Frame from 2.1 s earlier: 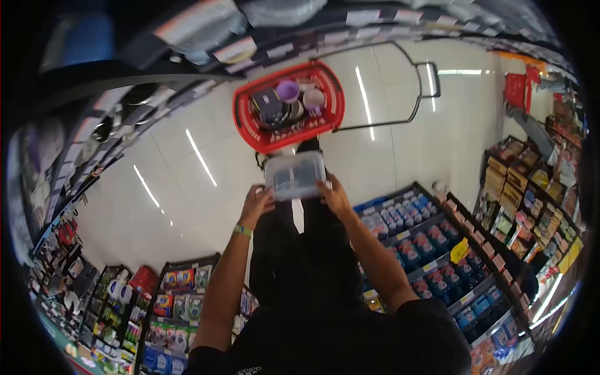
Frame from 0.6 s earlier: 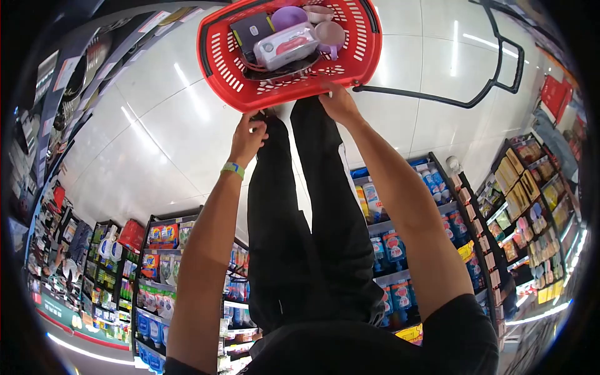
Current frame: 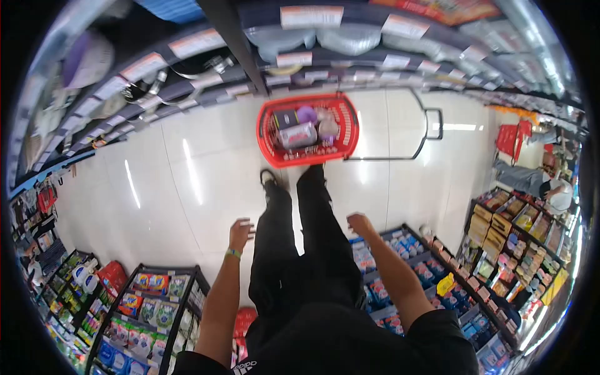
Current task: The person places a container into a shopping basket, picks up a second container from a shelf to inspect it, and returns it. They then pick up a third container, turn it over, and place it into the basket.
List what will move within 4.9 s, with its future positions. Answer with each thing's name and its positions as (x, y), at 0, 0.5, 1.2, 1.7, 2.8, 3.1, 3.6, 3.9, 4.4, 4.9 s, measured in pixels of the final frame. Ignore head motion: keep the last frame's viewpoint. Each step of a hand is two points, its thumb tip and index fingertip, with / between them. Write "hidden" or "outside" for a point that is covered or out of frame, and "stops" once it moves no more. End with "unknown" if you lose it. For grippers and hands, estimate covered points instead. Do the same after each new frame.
left hand: (250, 224)/(250, 218) (219, 247)/(225, 242) (231, 244)/(236, 239) (268, 234)/(270, 226) (327, 181)/(328, 174) (392, 83)/(397, 66) unknown
right hand: (348, 219)/(346, 222) (333, 234)/(332, 229) (334, 231)/(332, 223) (365, 232)/(365, 230) (404, 196)/(399, 192) (430, 143)/(425, 134) unknown

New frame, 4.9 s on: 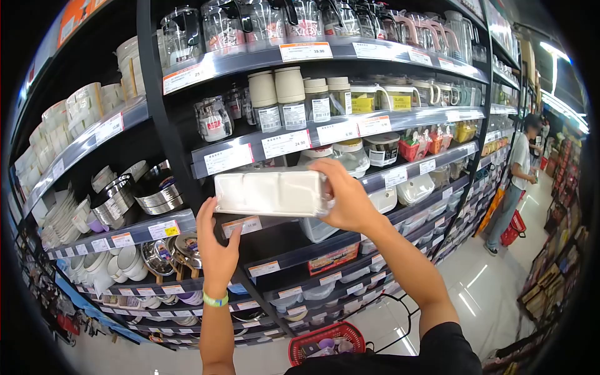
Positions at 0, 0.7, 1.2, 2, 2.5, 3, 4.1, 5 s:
beige three-compartment box with clear labeled lid: (271, 193) (334, 292) (336, 296) (362, 282) (369, 281) (371, 275) (384, 290) (381, 289)
left hand: (238, 229)/(216, 199) (291, 301)/(278, 277) (299, 306)/(282, 296) (343, 296)/(336, 296) (357, 294)/(344, 292) (364, 289)/(340, 282) (400, 316)/(353, 296) (384, 306)/(347, 272)
right hand: (316, 211)/(313, 169) (366, 311)/(378, 276) (382, 290)/(378, 268) (421, 279)/(415, 247) (425, 275)/(422, 245) (425, 279)/(426, 249) (432, 267)/(424, 253) (441, 266)/(429, 254)

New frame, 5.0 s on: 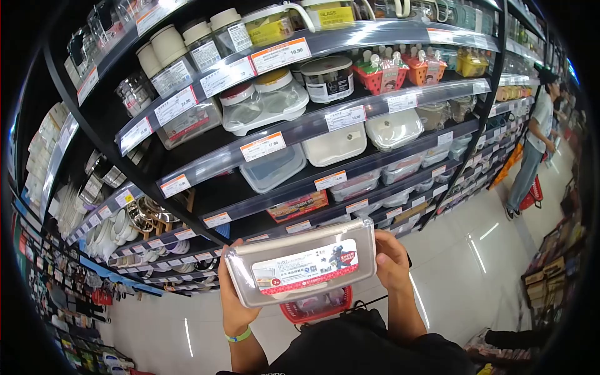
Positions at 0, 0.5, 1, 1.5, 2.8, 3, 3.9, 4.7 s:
beige three-compartment box with clear labeled lid: (302, 263) (316, 263) (317, 269) (308, 269) (309, 288) (313, 287) (327, 289) (307, 293)
left hand: (277, 292)/(227, 247) (287, 297)/(235, 249) (299, 311)/(235, 263) (289, 315)/(224, 256) (283, 326)/(222, 278) (286, 331)/(224, 275) (301, 326)/(242, 272) (286, 332)/(222, 285)
right hand: (378, 257)/(370, 234) (392, 255)/(379, 234) (388, 251)/(374, 232) (383, 258)/(370, 236) (382, 264)/(371, 244) (386, 265)/(376, 245) (398, 269)/(390, 249) (378, 266)/(368, 248)

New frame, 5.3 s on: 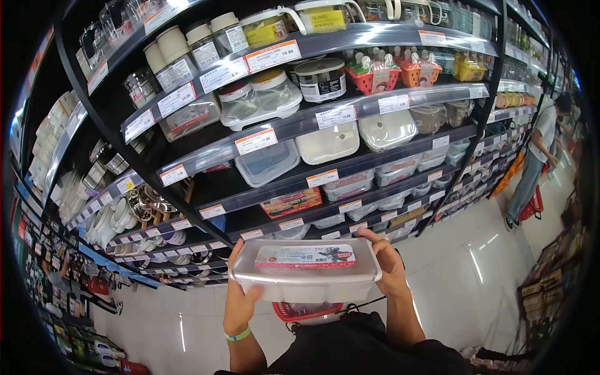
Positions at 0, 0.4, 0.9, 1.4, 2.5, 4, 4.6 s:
beige three-compartment box with clear labeled lid: (305, 268) (294, 267) (293, 262) (298, 268) (301, 270) (292, 267) (310, 264)
left hand: (262, 286)/(240, 243) (241, 268)/(235, 247) (262, 294)/(224, 253) (268, 293)/(233, 255) (274, 293)/(236, 253) (276, 299)/(242, 253) (293, 293)/(267, 255)
right hand: (368, 273)/(372, 253) (351, 291)/(359, 252) (337, 282)/(351, 231) (343, 278)/(355, 235) (350, 279)/(359, 238) (342, 280)/(355, 232) (339, 291)/(354, 234)

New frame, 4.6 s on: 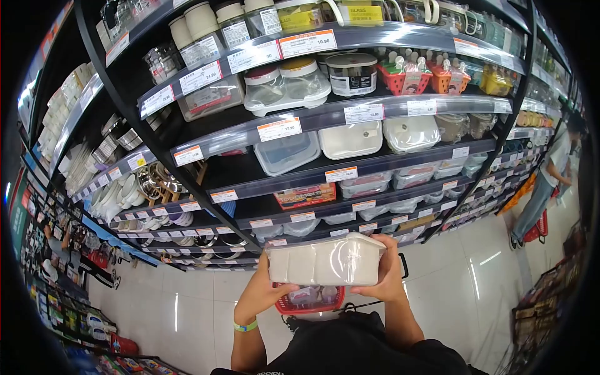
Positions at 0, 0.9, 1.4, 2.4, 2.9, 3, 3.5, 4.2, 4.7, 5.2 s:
beige three-compartment box with clear labeled lid: (323, 262) (324, 265) (302, 278) (280, 263) (297, 250) (299, 250) (293, 251) (299, 249) (295, 255) (288, 255)
left hand: (301, 290)/(279, 247) (317, 288)/(303, 245) (306, 299)/(288, 248) (263, 299)/(251, 257) (244, 286)/(232, 232) (245, 286)/(231, 237) (247, 289)/(231, 254) (251, 283)/(235, 245) (248, 293)/(232, 257) (238, 290)/(225, 255)
right hand: (350, 293)/(373, 236) (338, 292)/(348, 235) (337, 292)/(338, 241) (334, 292)/(347, 234) (349, 283)/(364, 227) (351, 280)/(366, 226) (347, 271)/(356, 222) unknown

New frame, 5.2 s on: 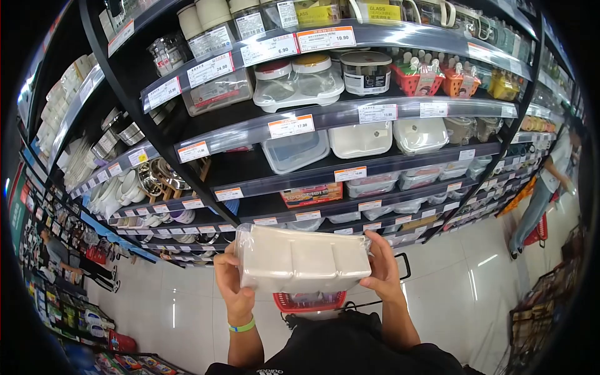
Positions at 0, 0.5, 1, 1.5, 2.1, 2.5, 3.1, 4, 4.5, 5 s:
beige three-compartment box with clear labeled lid: (303, 259) (276, 253) (274, 265) (273, 267) (291, 267) (301, 263) (303, 254) (296, 266) (299, 260) (287, 268)
left hand: (252, 296)/(235, 259) (258, 287)/(208, 235) (273, 290)/(228, 243) (270, 291)/(227, 244) (292, 296)/(249, 240) (313, 301)/(261, 242) (317, 298)/(267, 239) (290, 293)/(246, 245) (290, 286)/(246, 235) (273, 294)/(235, 247)
right hand: (362, 284)/(367, 231) (331, 290)/(337, 245) (310, 312)/(315, 272) (305, 317)/(308, 274) (317, 319)/(323, 276) (325, 317)/(330, 276) (323, 310)/(330, 270) (323, 317)/(328, 272) (324, 312)/(331, 267) (320, 314)/(323, 270)

